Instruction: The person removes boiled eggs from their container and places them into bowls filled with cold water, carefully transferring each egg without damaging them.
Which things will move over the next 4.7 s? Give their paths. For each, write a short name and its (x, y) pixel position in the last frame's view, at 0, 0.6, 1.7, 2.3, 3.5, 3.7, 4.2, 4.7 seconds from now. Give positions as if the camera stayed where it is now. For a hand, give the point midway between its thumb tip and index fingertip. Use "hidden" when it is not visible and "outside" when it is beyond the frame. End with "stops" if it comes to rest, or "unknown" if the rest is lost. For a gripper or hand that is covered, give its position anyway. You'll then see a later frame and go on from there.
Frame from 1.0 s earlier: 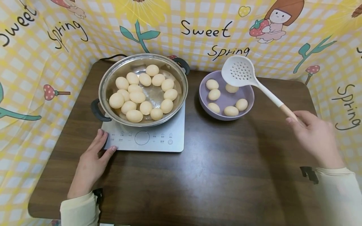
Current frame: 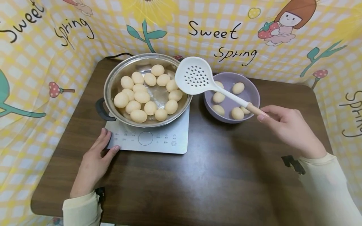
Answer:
white slotted spoon with wooden handle: (223, 91) (194, 95) (185, 109) (180, 108) (177, 111) (180, 109) (191, 106) (200, 107)
pale boiled egg: (161, 115) (161, 115) (150, 119) (143, 117) (152, 107) (152, 102) (164, 100) (171, 99)
right hand: (249, 116) (226, 113) (215, 120) (212, 121) (210, 124) (213, 123) (225, 122) (236, 123)

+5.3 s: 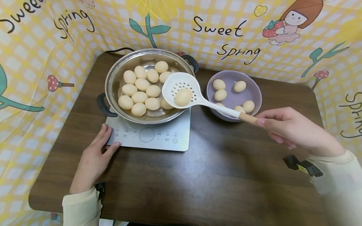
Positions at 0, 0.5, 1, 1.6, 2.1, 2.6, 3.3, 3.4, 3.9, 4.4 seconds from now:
white slotted spoon with wooden handle: (214, 106) (223, 107) (234, 105) (253, 109) (265, 111) (270, 107) (276, 100) (275, 99) (273, 98) (251, 96)
pale boiled egg: (183, 97) (192, 97) (205, 94) (226, 94) (241, 95) (243, 93) (232, 92) stops
right hand: (249, 124) (256, 125) (269, 127) (285, 133) (290, 136) (291, 134) (297, 129) (297, 129) (293, 129) (275, 129)

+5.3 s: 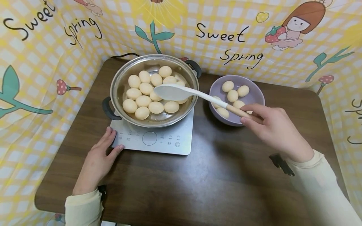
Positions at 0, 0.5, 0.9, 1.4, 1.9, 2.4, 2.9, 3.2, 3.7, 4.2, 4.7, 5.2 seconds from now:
white slotted spoon with wooden handle: (205, 96) (201, 103) (197, 106) (192, 108) (194, 107) (197, 103) (201, 104) (205, 103) (218, 104) (229, 104) (240, 107) (252, 109)
pale boiled egg: (171, 107) (171, 112) (164, 118) (159, 117) (158, 110) (162, 99) (166, 96) (175, 94) (188, 92) (199, 91) (211, 92) (225, 93)
pale boiled egg: (156, 107) (155, 114) (150, 118) (144, 116) (146, 116) (156, 114) (166, 111) stops
right hand: (233, 117) (230, 118) (227, 120) (224, 119) (225, 118) (230, 118) (232, 118) (238, 118) (251, 120) (262, 122) (273, 126) (281, 129)

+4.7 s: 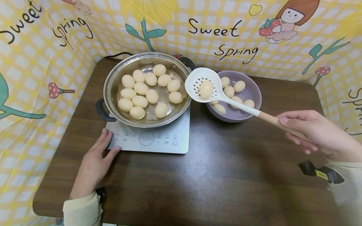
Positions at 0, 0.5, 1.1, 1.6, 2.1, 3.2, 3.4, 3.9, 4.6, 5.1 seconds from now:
white slotted spoon with wooden handle: (235, 104) (247, 105) (254, 103) (257, 96) (264, 95) (245, 98) (234, 95) (209, 93) (192, 98) (184, 107)
pale boiled egg: (206, 89) (220, 89) (221, 89) (223, 92) (226, 94) stops
pale boiled egg: (161, 110) (161, 110) (161, 110) (161, 110) (161, 110) (161, 110) (161, 110) (161, 110) (161, 110) (147, 118)
right hand: (269, 122) (278, 124) (279, 124) (277, 121) (279, 122) (263, 126) (256, 125) (235, 119) (219, 116) (214, 121)

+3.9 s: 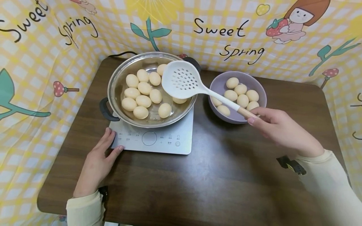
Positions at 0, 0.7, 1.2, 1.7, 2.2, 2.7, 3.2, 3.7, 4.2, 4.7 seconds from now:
white slotted spoon with wooden handle: (214, 94) (196, 98) (188, 107) (187, 109) (189, 108) (202, 103) (218, 102) (241, 102) (259, 107) (267, 113)
pale boiled egg: (165, 110) (165, 110) (151, 118) (151, 113) (158, 107) (170, 96) (185, 91) (209, 87) (231, 91) (239, 97)
right hand: (240, 121) (223, 117) (218, 122) (218, 122) (220, 121) (232, 118) (249, 119) (270, 123) (286, 129) (285, 138)

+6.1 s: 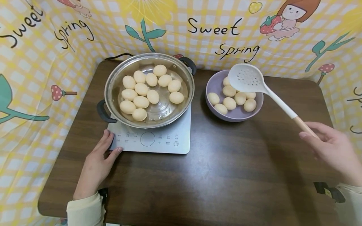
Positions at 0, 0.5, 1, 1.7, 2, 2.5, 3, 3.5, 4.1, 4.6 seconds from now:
white slotted spoon with wooden handle: (275, 97) (270, 97) (254, 95) (201, 96) (189, 100) (176, 104) (177, 111) (177, 113) (185, 109) (201, 104)
pale boiled egg: (139, 114) (139, 114) (139, 114) (139, 114) (139, 114) (139, 114) (147, 119) (143, 117) (152, 103) (166, 96)
right hand: (290, 130) (286, 129) (275, 126) (229, 120) (217, 120) (203, 119) (206, 126) (209, 127) (216, 124) (230, 120)

